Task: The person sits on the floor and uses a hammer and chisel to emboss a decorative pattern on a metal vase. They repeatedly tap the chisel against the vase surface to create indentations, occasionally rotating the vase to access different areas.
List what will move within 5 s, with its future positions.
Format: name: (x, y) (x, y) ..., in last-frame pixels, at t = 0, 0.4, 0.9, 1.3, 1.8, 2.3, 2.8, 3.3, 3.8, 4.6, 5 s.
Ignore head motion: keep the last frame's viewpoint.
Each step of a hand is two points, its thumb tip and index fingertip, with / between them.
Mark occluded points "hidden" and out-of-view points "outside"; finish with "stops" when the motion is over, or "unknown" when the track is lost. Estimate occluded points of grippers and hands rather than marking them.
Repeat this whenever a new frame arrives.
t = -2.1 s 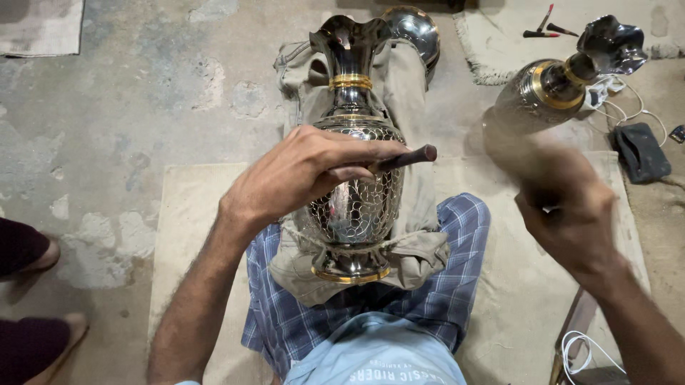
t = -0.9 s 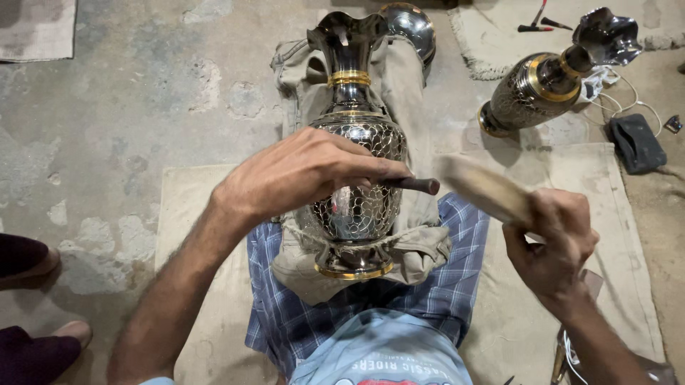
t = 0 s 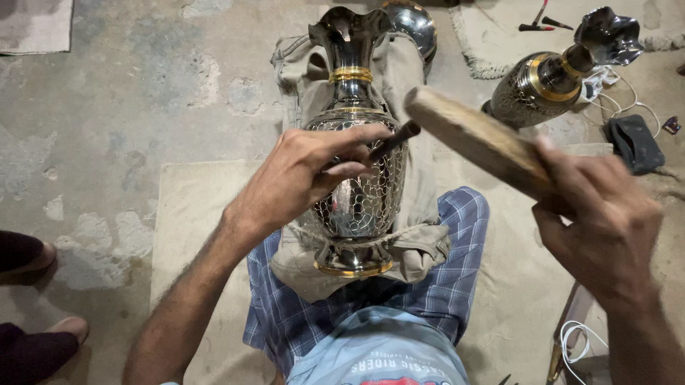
dark metal chisel: (387, 145) (408, 179) (401, 172) (321, 133) (248, 222) (253, 193) (257, 140) (285, 231) (290, 286) (299, 267) (297, 265)
wooden mallet stick: (490, 148) (508, 202) (515, 194) (492, 187) (435, 320) stops
thin beige rope: (353, 243) (353, 243) (353, 243) (353, 243) (342, 227) (339, 209) (344, 212) (347, 226) (357, 242) (406, 240) (406, 240)
left hand: (366, 173)/(388, 136) (353, 177)/(397, 171) (356, 170)/(398, 167) (327, 157)/(333, 129) (262, 221)/(260, 208) (260, 187)/(259, 176) (266, 137)/(267, 124) (302, 227)/(300, 218) (314, 278)/(315, 272) (330, 257)/(331, 240) (328, 251)/(325, 246)
right hand: (538, 196)/(539, 148) (515, 217)/(527, 197) (532, 218)/(547, 195) (505, 239)/(518, 189) (450, 286)/(448, 256) (426, 105)/(417, 80) (347, 56)/(348, 69) (352, 70)/(360, 64) (367, 67)/(368, 67) (373, 62)/(376, 46) (359, 64)/(371, 44)

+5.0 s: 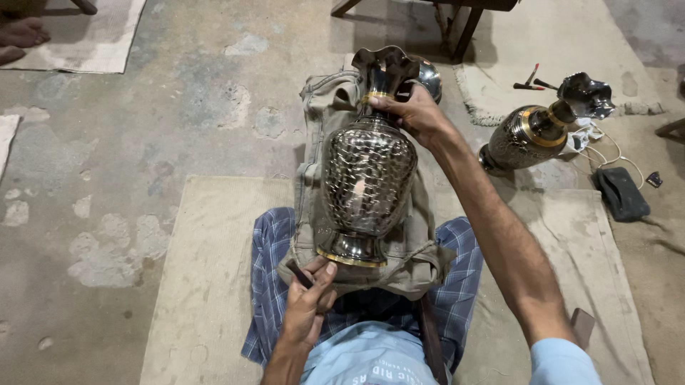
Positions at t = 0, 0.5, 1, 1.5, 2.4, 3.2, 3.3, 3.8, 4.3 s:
dark metal chisel: (303, 278) (310, 282) (311, 286) (314, 287) (301, 278) (351, 237) (353, 234) (275, 282) (273, 304)
engraved metal vase with gold bands: (368, 171) (369, 169) (366, 173) (366, 174) (377, 184) (470, 168) (498, 162) (486, 144) (456, 131)
thin beige rope: (407, 260) (407, 260) (407, 260) hidden hidden hidden hidden (364, 284) (367, 289)
left hand: (333, 266)/(330, 263) (342, 279)/(343, 262) (344, 281)/(350, 269) (348, 288)/(352, 272) (323, 267)/(321, 274) (367, 222)/(370, 244) (365, 230)/(387, 237) (286, 268)/(307, 267) (297, 293)/(307, 291)
right hand: (375, 102)/(385, 88) (381, 107)/(382, 94) (379, 111)/(375, 97) (371, 112)/(371, 94) (380, 109)/(384, 111) (482, 69)/(504, 38) (501, 63)/(531, 25) (478, 120)/(505, 86) (447, 129)/(468, 109)

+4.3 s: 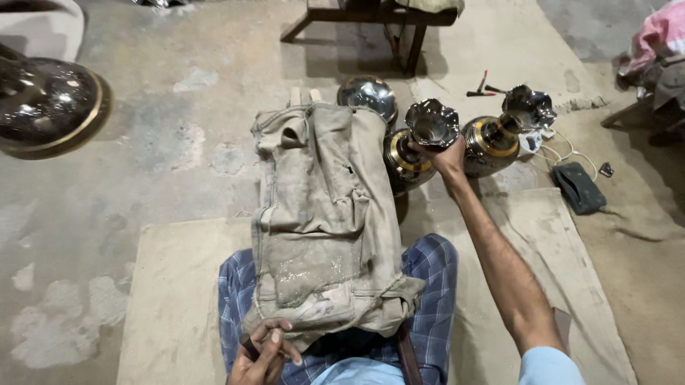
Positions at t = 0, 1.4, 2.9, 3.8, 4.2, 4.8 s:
dark metal chisel: (252, 350) (327, 331) (209, 283) (156, 285) (107, 303) (140, 295)
engraved metal vase with gold bands: (495, 139) (544, 210) (326, 212) (322, 202) (322, 209) (321, 214)
thin beige rope: (348, 319) (350, 319) (302, 303) (295, 321) (277, 343) (296, 312)
left hand: (276, 334)/(287, 328) (331, 343)/(327, 319) (228, 270)/(227, 262) (195, 286)/(187, 287) (154, 305)/(149, 294) (236, 251)/(237, 253)
right hand: (407, 145)/(424, 123) (667, 150)/(632, 127) (347, 169)/(365, 123) (351, 294)/(330, 283) (352, 296)/(327, 287) (345, 300)/(326, 291)

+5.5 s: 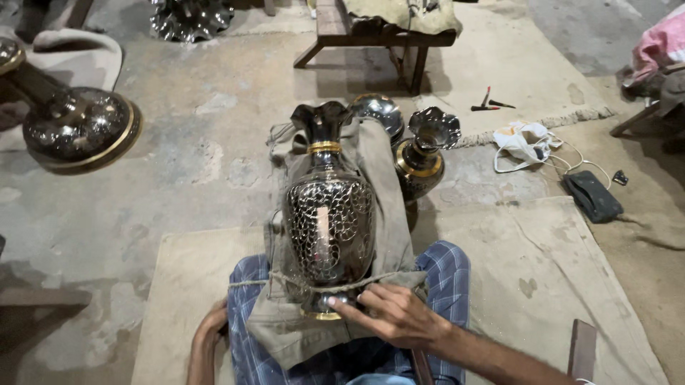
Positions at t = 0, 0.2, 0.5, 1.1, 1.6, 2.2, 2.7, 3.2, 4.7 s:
dark metal chisel: (186, 295) (194, 294) (220, 260) (336, 223) (376, 239) (389, 258) (392, 260) (383, 244) (328, 242)
wooden mallet stick: (422, 367) (422, 367) (422, 367) (469, 328) (458, 248) (501, 281) (498, 295) (480, 279) (311, 250)
thin beige rope: (310, 289) (329, 300) stops
left hand: (254, 287)/(254, 277) (205, 283)/(203, 279) (231, 259)/(223, 245) (331, 244)/(335, 200) (353, 253)/(376, 229) (360, 259)/(388, 248) (354, 253)/(386, 247) (344, 250)/(375, 237) (338, 250)/(322, 228)
right hand: (358, 312)/(331, 299) (367, 323)/(352, 300) (451, 301)/(453, 305) (473, 333)/(475, 321) (443, 303)/(457, 277) (444, 289)/(459, 275) (449, 289)/(464, 278) (457, 284)/(475, 275) (444, 220)/(410, 183)

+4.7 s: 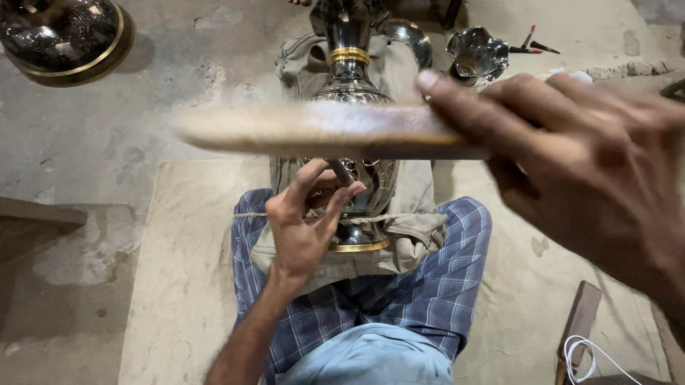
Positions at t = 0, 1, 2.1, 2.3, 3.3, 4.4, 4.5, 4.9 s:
dark metal chisel: (341, 174) (405, 184) (409, 215) (374, 172) hidden (318, 191) (316, 191) hidden
wooden mallet stick: (348, 130) (595, 156) (555, 283) (468, 175) (412, 176) (398, 124) (419, 125) (337, 174)
left hand: (351, 186)/(336, 158) (356, 188)/(404, 174) (364, 200)/(406, 199) (353, 182)/(380, 162) (348, 206)/(342, 184) (340, 205)/(315, 186) (341, 202)/(315, 183) (337, 209)/(314, 195)
right hand: (483, 154)/(451, 103) (501, 208)/(533, 172) (484, 223)/(505, 214) (490, 221)/(501, 185) (522, 175)/(482, 143) (512, 165)/(470, 102) (513, 156)/(469, 105) (480, 159)/(413, 110)

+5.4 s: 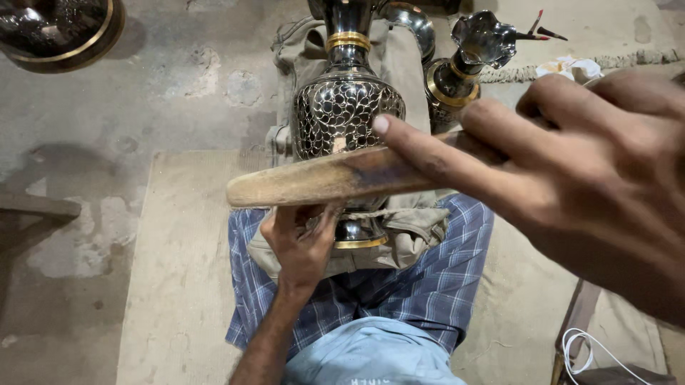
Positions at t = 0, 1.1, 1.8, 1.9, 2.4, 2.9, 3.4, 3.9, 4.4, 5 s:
dark metal chisel: hidden (379, 181) (417, 212) (414, 202) (382, 143) (378, 151) (393, 159) (403, 173) (417, 196) (424, 194)
wooden mallet stick: (359, 173) (519, 136) (551, 261) (472, 200) (456, 155) (453, 116) (538, 136) (545, 177) (559, 250) (528, 200)
left hand: (335, 207)/(316, 191) (359, 199)/(370, 173) (361, 209)/(410, 198) (367, 208)/(407, 187) (360, 173)/(377, 134) (358, 177)/(375, 137) (369, 185)/(392, 149) (360, 176)/(398, 163) (371, 184)/(415, 182) (383, 181)/(414, 182)
right hand: (474, 165)/(393, 131) (507, 185)/(550, 128) (488, 226)/(515, 207) (477, 227)/(495, 200) (475, 206)/(492, 160) (519, 163)/(535, 108) (506, 182)/(528, 147) (502, 204)/(528, 172) (473, 226)/(508, 209) (473, 227)/(500, 207)

